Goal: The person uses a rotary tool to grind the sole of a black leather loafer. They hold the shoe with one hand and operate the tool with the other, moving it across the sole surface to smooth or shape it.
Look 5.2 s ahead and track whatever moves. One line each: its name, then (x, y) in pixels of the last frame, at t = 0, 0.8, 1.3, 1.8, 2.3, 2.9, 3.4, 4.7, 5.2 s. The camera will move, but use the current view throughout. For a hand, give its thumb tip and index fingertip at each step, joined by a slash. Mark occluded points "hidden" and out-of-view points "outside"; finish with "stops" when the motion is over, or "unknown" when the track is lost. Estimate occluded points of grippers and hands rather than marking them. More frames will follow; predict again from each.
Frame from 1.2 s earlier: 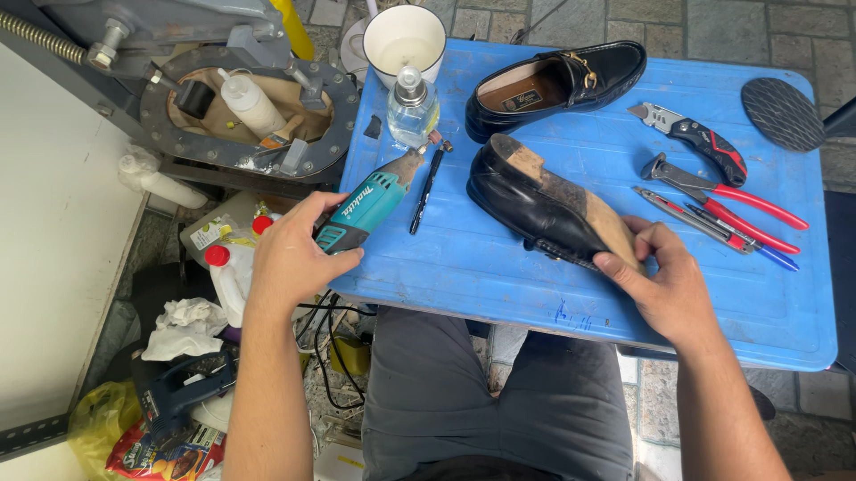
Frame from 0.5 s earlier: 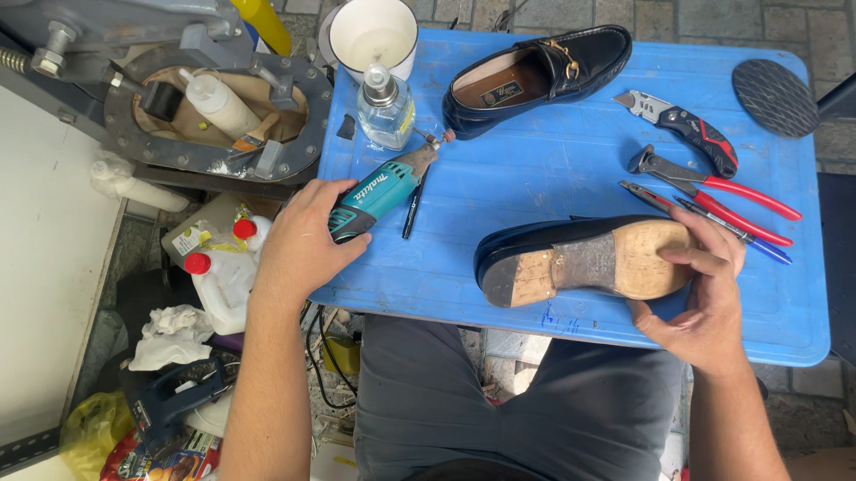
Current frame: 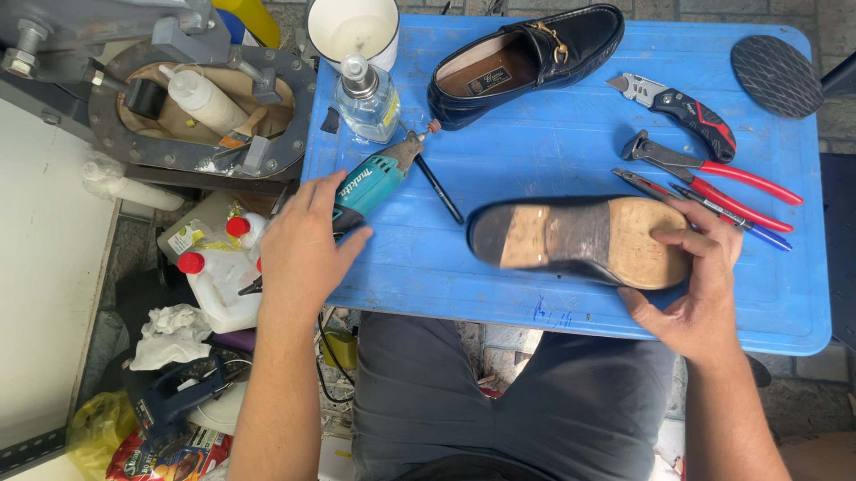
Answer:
black loafer with worn tan sole: (580, 240) (610, 193) (610, 193) (610, 193) (564, 254) (567, 226) (561, 232) stops
teal Makita rotary tool: (364, 191) (633, 279) (677, 273) (637, 296) (662, 293) (604, 317) (593, 300) (581, 304) (583, 302)
black pen: (439, 190) (428, 164) stops
left hand: (368, 234)/(339, 170) (608, 376)/(590, 256) (646, 392)/(658, 287) (615, 141)/(627, 58) (498, 237)/(517, 167) (521, 264)/(501, 197) (516, 260)/(514, 194) stops
right hand: (617, 288)/(664, 235) (649, 282)/(629, 243) (727, 265)/(656, 229) (660, 277)/(621, 238) (675, 278)/(649, 236) (574, 332)/(605, 273) (563, 316)/(598, 252) (555, 319)/(585, 259) (560, 319)/(589, 255)

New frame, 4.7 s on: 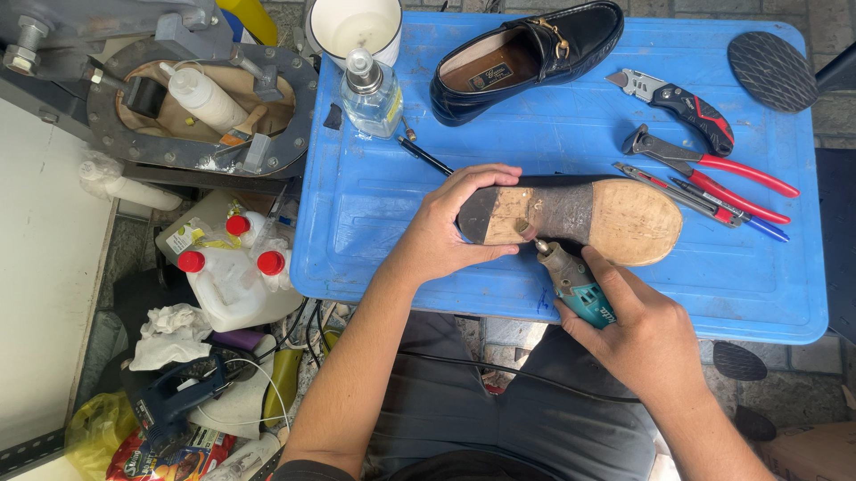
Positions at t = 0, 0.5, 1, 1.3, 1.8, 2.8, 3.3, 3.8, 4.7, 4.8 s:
teal Makita rotary tool: (583, 294) (586, 292) (587, 284) (584, 280) (581, 286) (615, 287) (615, 290) (644, 271) (645, 231) (645, 233)
left hand: (517, 254)/(515, 182) (518, 255)/(514, 180) (519, 256)/(513, 182) (520, 257)/(514, 185) (519, 258)/(516, 183) (515, 255)/(512, 181) (518, 258)/(512, 189) (517, 242)/(496, 176) (587, 336)/(572, 280) (582, 324)/(572, 281)
right hand: (557, 309)/(587, 249) (562, 310)/(591, 246) (555, 304)/(600, 247) (553, 298)/(598, 244) (552, 303)/(591, 247) (578, 298)/(635, 249) (584, 300)/(629, 249) (645, 255)/(638, 224) (664, 200)/(656, 181) (666, 203)/(658, 184)

